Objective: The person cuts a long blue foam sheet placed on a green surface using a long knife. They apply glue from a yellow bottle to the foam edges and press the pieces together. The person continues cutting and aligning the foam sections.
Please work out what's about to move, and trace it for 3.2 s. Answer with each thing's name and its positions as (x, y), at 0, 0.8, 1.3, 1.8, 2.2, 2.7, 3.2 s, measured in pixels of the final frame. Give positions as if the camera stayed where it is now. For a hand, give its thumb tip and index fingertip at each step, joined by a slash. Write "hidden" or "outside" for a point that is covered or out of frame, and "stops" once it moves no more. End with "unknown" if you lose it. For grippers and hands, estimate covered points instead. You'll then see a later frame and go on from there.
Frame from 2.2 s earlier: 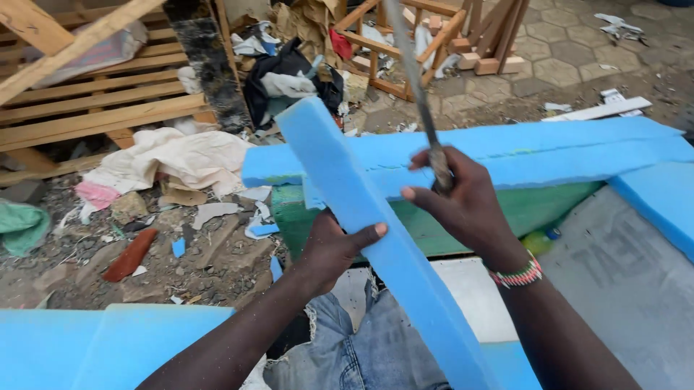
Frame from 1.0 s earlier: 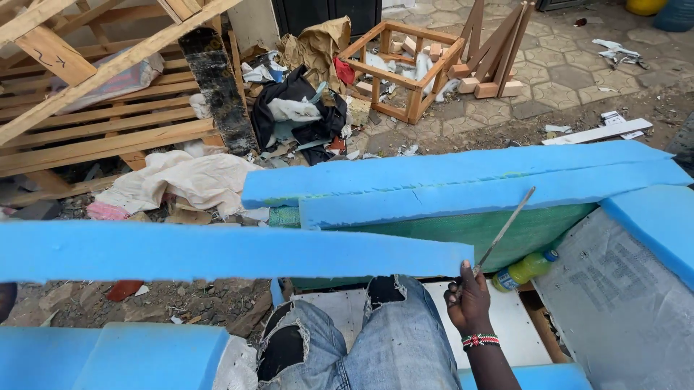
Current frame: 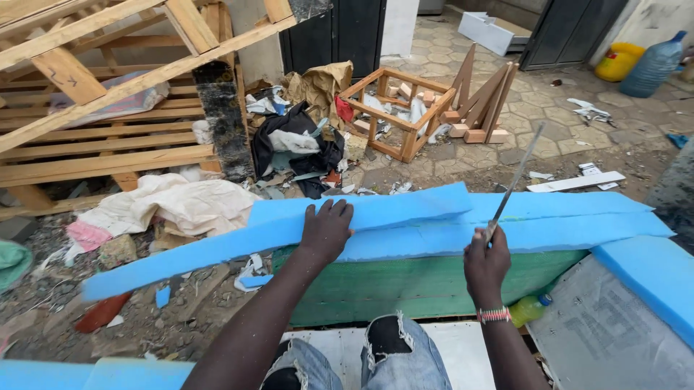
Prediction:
long knife: (514, 182) (397, 221) (406, 260) (583, 274) (532, 261) (416, 243) (419, 187)
long blue foam strip: (266, 234) (238, 234) (238, 240) (254, 246) (221, 331) stops
short blue foam piece: hidden hidden hidden (450, 228) (417, 274) (301, 277) (258, 248)
left hand: (351, 230)/(351, 207) (377, 210)/(405, 189) (380, 210)/(404, 201) (403, 228)/(422, 217) (277, 267)/(315, 250) (307, 312)/(326, 254) (271, 262)/(285, 229)
right hand: (476, 231)/(482, 227) (406, 243)/(399, 223) (427, 318)/(418, 282) (496, 323)/(509, 340) (454, 279)/(478, 291) (337, 286)/(351, 288) (363, 240)/(368, 248)

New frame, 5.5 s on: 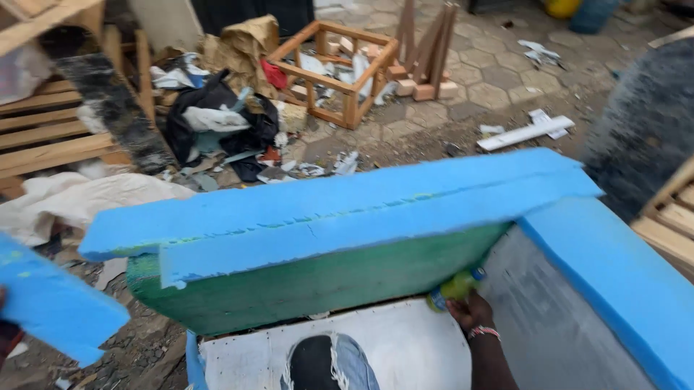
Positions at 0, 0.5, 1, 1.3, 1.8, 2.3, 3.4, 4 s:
short blue foam piece: (52, 303) (71, 303) (81, 332) (96, 345) (91, 349) (88, 338) (93, 335) (80, 341)
yellow glue bottle: (455, 289) (437, 273) (399, 242) (307, 208) (227, 227) (221, 244) (192, 242) (180, 292)
left hand: (2, 283)/outside (29, 284)/(39, 258) (51, 291)/(104, 276) (62, 295)/(120, 278) (69, 293)/(114, 278) (47, 288)/(102, 273) (51, 285)/(85, 265) (39, 282)/(69, 285)

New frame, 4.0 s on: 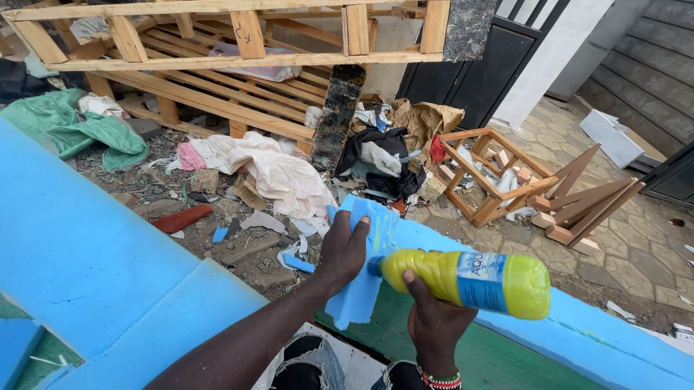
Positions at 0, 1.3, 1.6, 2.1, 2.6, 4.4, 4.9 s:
short blue foam piece: (363, 265) (377, 242) (378, 243) (372, 240) (369, 240) (306, 237) (324, 234)
yellow glue bottle: (461, 278) (560, 270) (533, 264) (532, 254) (517, 266) outside outside
left hand: (366, 220)/(360, 228) (385, 255)/(389, 223) (387, 262)/(396, 234) (387, 260)/(395, 232) (385, 258)/(392, 231) (324, 259)/(336, 238) (343, 248)/(361, 235)
right hand: (409, 268)/(444, 254) (502, 256)/(538, 248) (475, 252)/(514, 243) (473, 243)/(513, 236) (464, 254)/(498, 246) unknown

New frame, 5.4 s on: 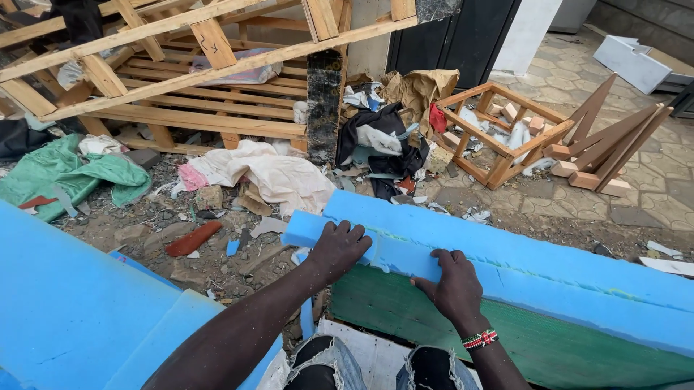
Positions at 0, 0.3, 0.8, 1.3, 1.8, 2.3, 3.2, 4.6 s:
left hand: (357, 247)/(370, 236) (361, 253)/(368, 236) (377, 270)/(381, 227) (379, 265)/(381, 231) (380, 267)/(381, 232) (327, 270)/(340, 202) (358, 256)/(361, 216) (390, 274)/(390, 225)
right hand: (413, 279)/(433, 255) (410, 275)/(431, 254) (390, 267)/(395, 234) (389, 265)/(389, 239) (391, 265)/(404, 236) (356, 272)/(383, 217) (365, 260)/(374, 220) (439, 279)/(439, 244)

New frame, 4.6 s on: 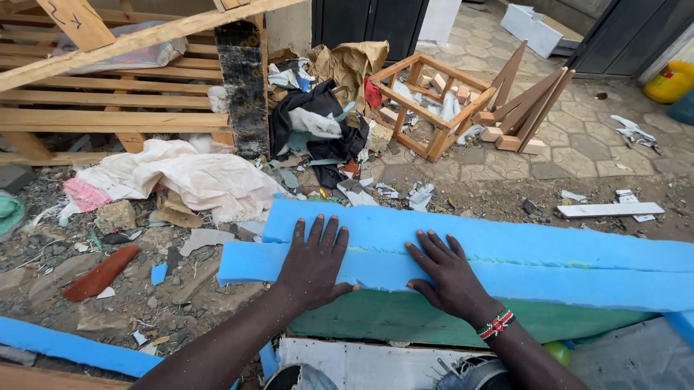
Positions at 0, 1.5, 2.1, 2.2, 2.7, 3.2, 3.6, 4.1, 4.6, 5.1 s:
left hand: (354, 290)/(346, 233) (352, 287)/(356, 238) (355, 278)/(343, 236) (356, 279)/(343, 236) (356, 281)/(343, 237) (356, 280)/(343, 236) (357, 278)/(342, 236) (356, 280)/(341, 235) (352, 281)/(335, 226) (338, 286)/(323, 221)
right hand: (408, 285)/(403, 246) (400, 249)/(399, 246) (360, 247)/(364, 246) (371, 240)/(373, 239) (370, 241)/(368, 241) (371, 228)/(374, 222) (362, 227)/(371, 218) (357, 228)/(367, 218) (413, 207)/(396, 208) (357, 304)/(352, 232)

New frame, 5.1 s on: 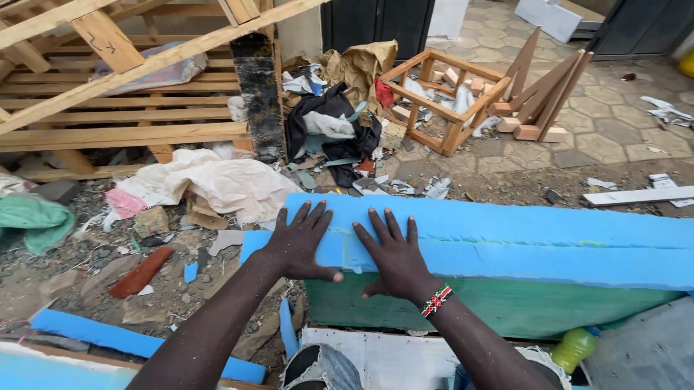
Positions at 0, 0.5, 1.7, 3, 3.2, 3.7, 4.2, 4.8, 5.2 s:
left hand: (346, 272)/(331, 213) (345, 261)/(333, 213) (345, 261)/(336, 212) (465, 282)/(457, 238) (489, 264)/(485, 241) (486, 256)/(480, 255) (488, 253)/(482, 252) (463, 278)/(458, 256) (442, 257)/(433, 238)
right hand: (366, 290)/(359, 221) (373, 272)/(357, 223) (344, 239)/(343, 237) (491, 270)/(488, 247) (492, 279)/(493, 239) (499, 259)/(498, 256) (501, 259)/(498, 242) (471, 276)/(469, 252) (481, 265)/(481, 244)

